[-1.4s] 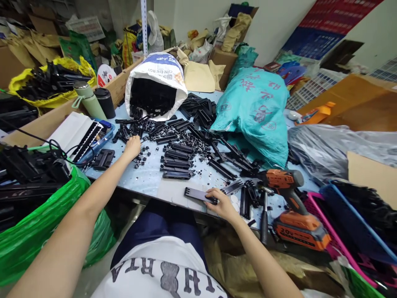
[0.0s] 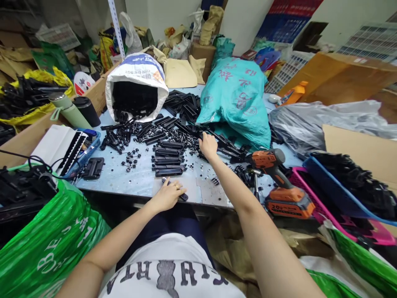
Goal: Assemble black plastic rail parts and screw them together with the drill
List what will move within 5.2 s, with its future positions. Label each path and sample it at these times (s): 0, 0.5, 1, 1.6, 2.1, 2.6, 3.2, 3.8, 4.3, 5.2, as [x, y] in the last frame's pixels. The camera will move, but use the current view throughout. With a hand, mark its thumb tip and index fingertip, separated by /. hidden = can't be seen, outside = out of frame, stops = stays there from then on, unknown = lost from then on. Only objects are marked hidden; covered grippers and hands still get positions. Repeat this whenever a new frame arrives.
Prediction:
black plastic rail piece: [176, 189] [165, 182] [163, 185] [170, 184] [170, 184] [171, 184] [169, 185] [173, 185] [173, 187] [166, 180]
thin black rail strip: hidden [191, 178] [189, 186] [190, 187] [190, 187] [190, 187] [188, 189] [189, 188] [190, 191] hidden
left hand: [176, 195]/[187, 189] [170, 184]/[177, 177] [179, 194]/[176, 183] [158, 147]/[155, 145] [154, 179]/[153, 177] [157, 183]/[158, 179] [155, 186]/[161, 180] [173, 192]/[173, 182] [181, 191]/[174, 187] [181, 158]/[173, 149]
right hand: [199, 142]/[202, 135] [193, 180]/[192, 176] [184, 192]/[186, 188] [192, 172]/[192, 169] [192, 163]/[189, 163] [185, 183]/[185, 185] [185, 190]/[181, 183] [186, 195]/[182, 183] [189, 196]/[195, 190] [264, 171]/[273, 168]

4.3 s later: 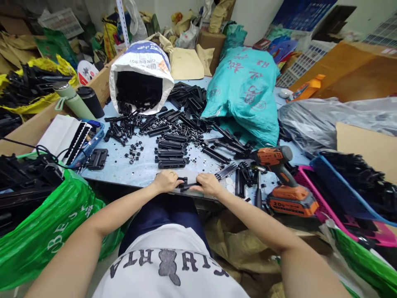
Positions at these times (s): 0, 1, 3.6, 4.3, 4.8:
orange and black cordless drill: [284, 176] [283, 175] [171, 136] [157, 151] [191, 132]
black plastic rail piece: [175, 180] [168, 173] hidden hidden [160, 177]
left hand: [183, 184]/[175, 179] [184, 151]/[176, 143] [181, 171]/[172, 155] [180, 171]/[172, 157] [174, 187]/[169, 160]
right hand: [191, 189]/[196, 184] [268, 167]/[278, 165] [162, 148]/[162, 147] [149, 165]/[152, 162] [182, 142]/[180, 142]

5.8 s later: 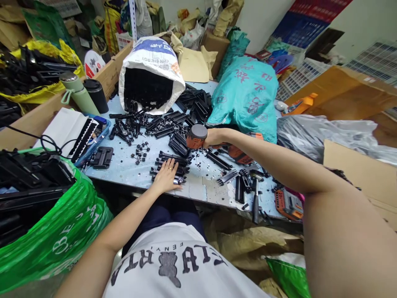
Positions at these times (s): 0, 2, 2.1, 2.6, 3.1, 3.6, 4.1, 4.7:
orange and black cordless drill: [220, 141] [296, 180] [294, 180] [287, 182] stops
long black hinged rail assembly: hidden hidden hidden hidden hidden [198, 200] [208, 199] [202, 187]
left hand: [182, 189]/[178, 164] [182, 186]/[178, 163] [182, 186]/[178, 163] [184, 185]/[179, 164] [186, 141]/[187, 142] [190, 201]/[190, 197] [201, 197]/[202, 199] [187, 190]/[184, 184]
right hand: [206, 150]/[205, 149] [279, 168]/[281, 167] [278, 169]/[281, 169] [274, 173]/[287, 174] [221, 172]/[219, 168] [207, 168]/[204, 167] [189, 183]/[180, 200] [258, 186]/[259, 184]

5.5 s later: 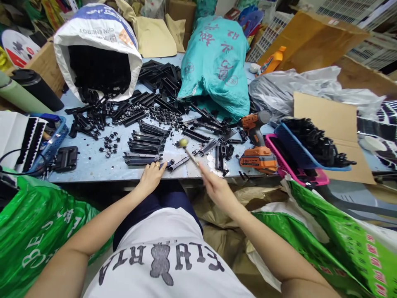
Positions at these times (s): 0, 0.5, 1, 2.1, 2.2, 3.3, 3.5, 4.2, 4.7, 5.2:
hammer with black grip: [198, 166] [225, 151] [233, 155] stops
long black hinged rail assembly: [175, 165] [177, 167] [173, 153] [164, 146] [166, 145] [162, 149] [163, 178] hidden hidden hidden
left hand: [157, 171]/[165, 163] [165, 167]/[167, 167] [163, 170]/[162, 162] [164, 168]/[159, 152] [163, 168]/[159, 151] [159, 168]/[159, 155] [157, 176]/[164, 173] unknown
right hand: [202, 179]/[196, 166] [213, 154]/[214, 148] [166, 163]/[173, 162] [165, 160]/[171, 162] [168, 156]/[171, 164] [167, 163]/[167, 155] [177, 178]/[182, 163] unknown

